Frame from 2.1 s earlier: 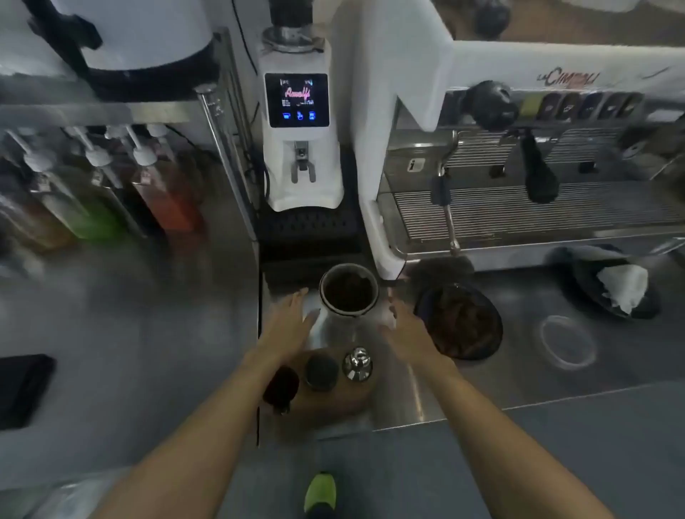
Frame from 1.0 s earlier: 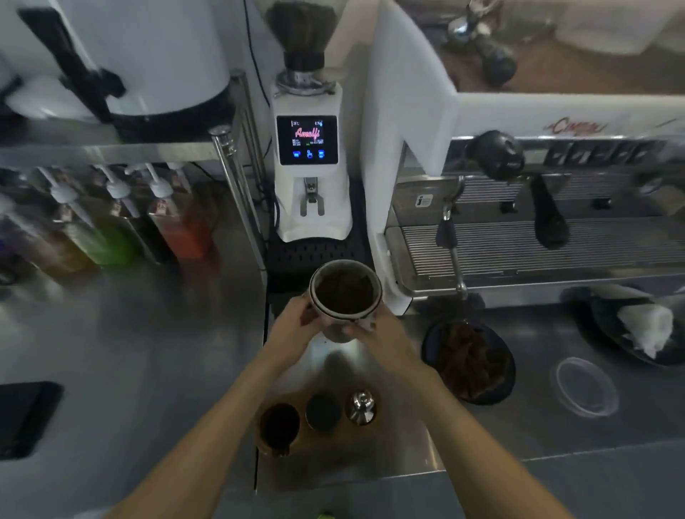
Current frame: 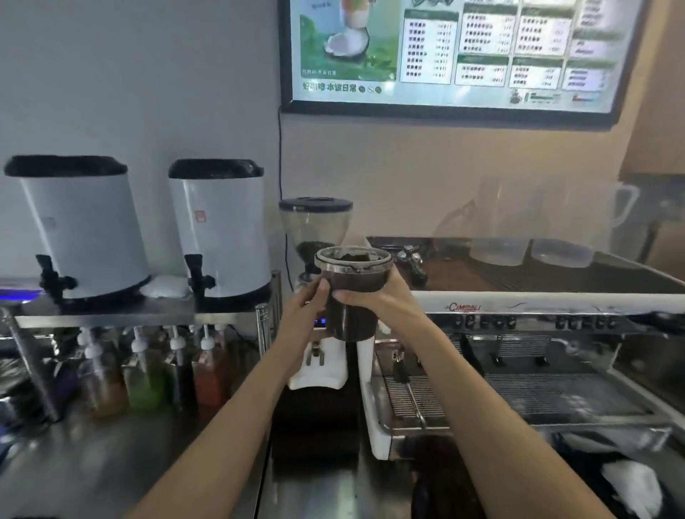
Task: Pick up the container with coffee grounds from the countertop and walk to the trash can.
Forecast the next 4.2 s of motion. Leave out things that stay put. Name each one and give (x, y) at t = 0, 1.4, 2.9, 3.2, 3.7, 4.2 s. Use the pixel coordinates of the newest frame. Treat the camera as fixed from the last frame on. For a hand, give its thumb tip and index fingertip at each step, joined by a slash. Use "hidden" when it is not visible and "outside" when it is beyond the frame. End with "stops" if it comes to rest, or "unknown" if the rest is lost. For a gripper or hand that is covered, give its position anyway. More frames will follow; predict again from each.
clear plastic container: (352, 291) (605, 282) hidden hidden outside outside
left hand: (326, 281)/(336, 279) (559, 281)/(598, 287) unknown
right hand: (334, 298)/(359, 260) (576, 280)/(635, 248) unknown

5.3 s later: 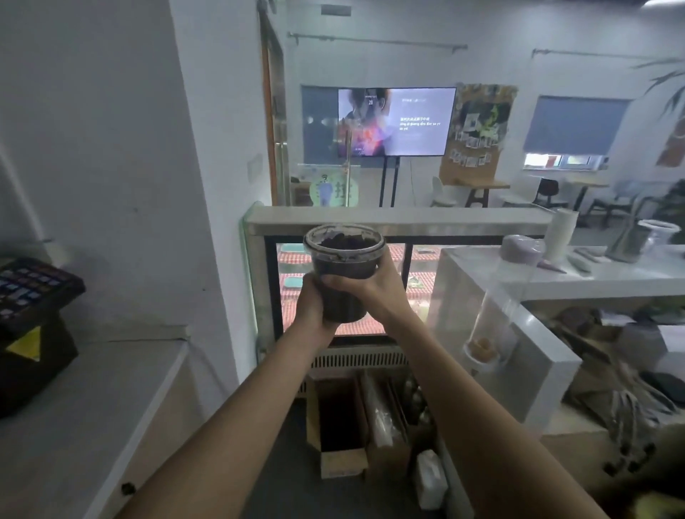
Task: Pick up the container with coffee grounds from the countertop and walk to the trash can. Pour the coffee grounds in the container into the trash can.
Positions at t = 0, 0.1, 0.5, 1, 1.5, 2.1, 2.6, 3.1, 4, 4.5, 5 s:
clear plastic container: (345, 271) (347, 264) (349, 246) (335, 264) (333, 315) (335, 406) (338, 428) (339, 436) stops
left hand: (320, 273)/(345, 271) (324, 267)/(345, 266) (330, 251)/(346, 252) (321, 268)/(333, 271) (321, 317)/(330, 323) (322, 410)/(331, 411) (334, 418)/(332, 434) (338, 421)/(334, 442) (336, 420)/(331, 435) (336, 422)/(331, 439) (334, 423)/(327, 441)
right hand: (323, 281)/(359, 242) (330, 271)/(361, 239) (338, 248)/(358, 225) (325, 263)/(342, 250) (327, 316)/(341, 305) (327, 401)/(340, 396) (337, 415)/(346, 429) (341, 421)/(348, 438) (345, 419)/(350, 436) (344, 421)/(347, 440) (341, 422)/(345, 443)

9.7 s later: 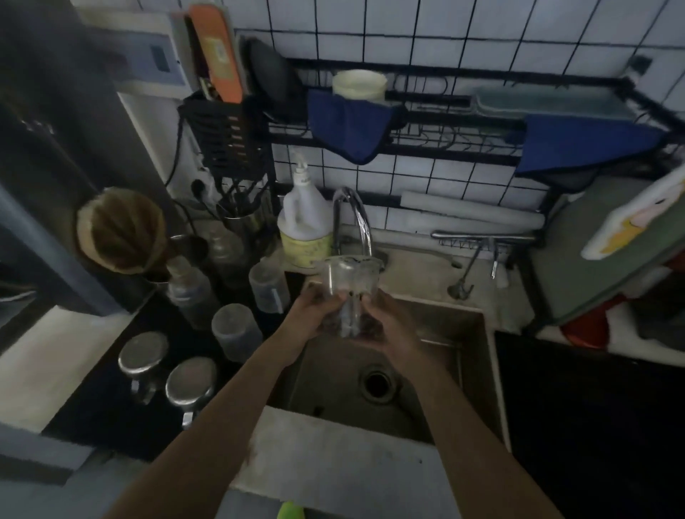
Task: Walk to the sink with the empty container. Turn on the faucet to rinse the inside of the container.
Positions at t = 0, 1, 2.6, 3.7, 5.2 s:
clear plastic container: (350, 296) (331, 307) (340, 319) (343, 327) (342, 320)
left hand: (344, 292)/(343, 294) (338, 292)/(336, 298) (341, 306)/(349, 311) (347, 319)/(327, 312) (332, 307)/(331, 314)
right hand: (356, 292)/(353, 287) (368, 250)/(365, 249) (373, 247)/(369, 245) (369, 314)/(365, 310) (364, 291)/(359, 302)

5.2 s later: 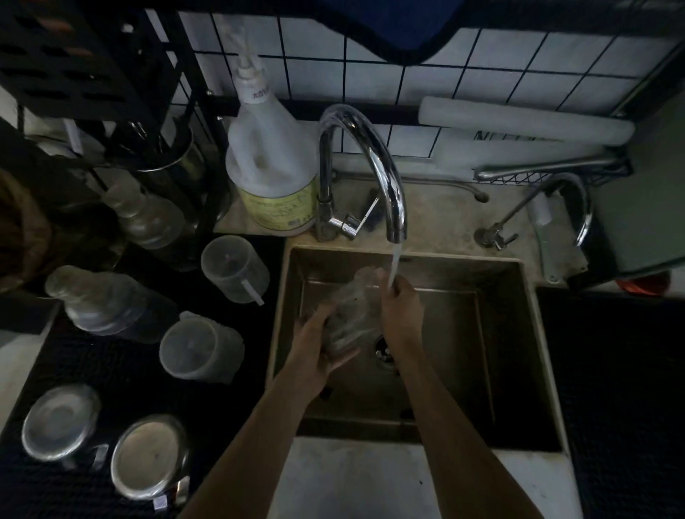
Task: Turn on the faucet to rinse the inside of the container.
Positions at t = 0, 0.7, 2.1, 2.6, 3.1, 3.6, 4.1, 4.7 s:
clear plastic container: (353, 312) (344, 305) (353, 297) (364, 298) (392, 290) (397, 288) (400, 282) (405, 283)
left hand: (339, 301)/(336, 303) (328, 293)/(321, 291) (336, 277)/(340, 293) (329, 293)/(360, 308) (397, 284)/(402, 297) (404, 251)/(408, 272) (417, 281)/(424, 271) (416, 274)/(416, 282)
right hand: (381, 271)/(373, 283) (370, 267)/(365, 279) (377, 265)/(370, 280) (360, 271)/(366, 264) (361, 314)/(396, 269) (374, 325)/(406, 261) (381, 319)/(406, 274) (381, 314)/(403, 277)

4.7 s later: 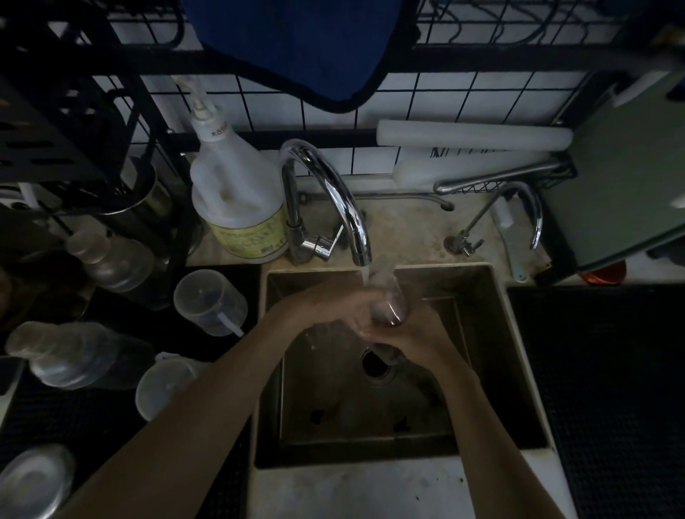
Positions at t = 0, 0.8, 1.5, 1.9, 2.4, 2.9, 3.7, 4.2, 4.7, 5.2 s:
clear plastic container: (379, 300) (380, 298) (359, 309) (338, 311) (356, 298) (351, 286) (359, 290) (362, 290) (342, 287) (352, 289)
left hand: (388, 290)/(390, 298) (392, 285)/(393, 286) (352, 267)/(369, 285) (319, 269)/(353, 285) (384, 297)/(376, 276) (366, 281)/(367, 275) (371, 311)/(347, 259) (370, 323)/(351, 254) (344, 334)/(330, 263) (352, 321)/(334, 262)
right hand: (359, 334)/(377, 293) (359, 324)/(394, 278) (380, 282)/(359, 286) (328, 296)/(337, 270) (378, 288)/(350, 291) (362, 296)/(366, 276) (351, 303)/(358, 289) (346, 330)/(353, 302) (359, 320)/(370, 277) (347, 311)/(357, 273)

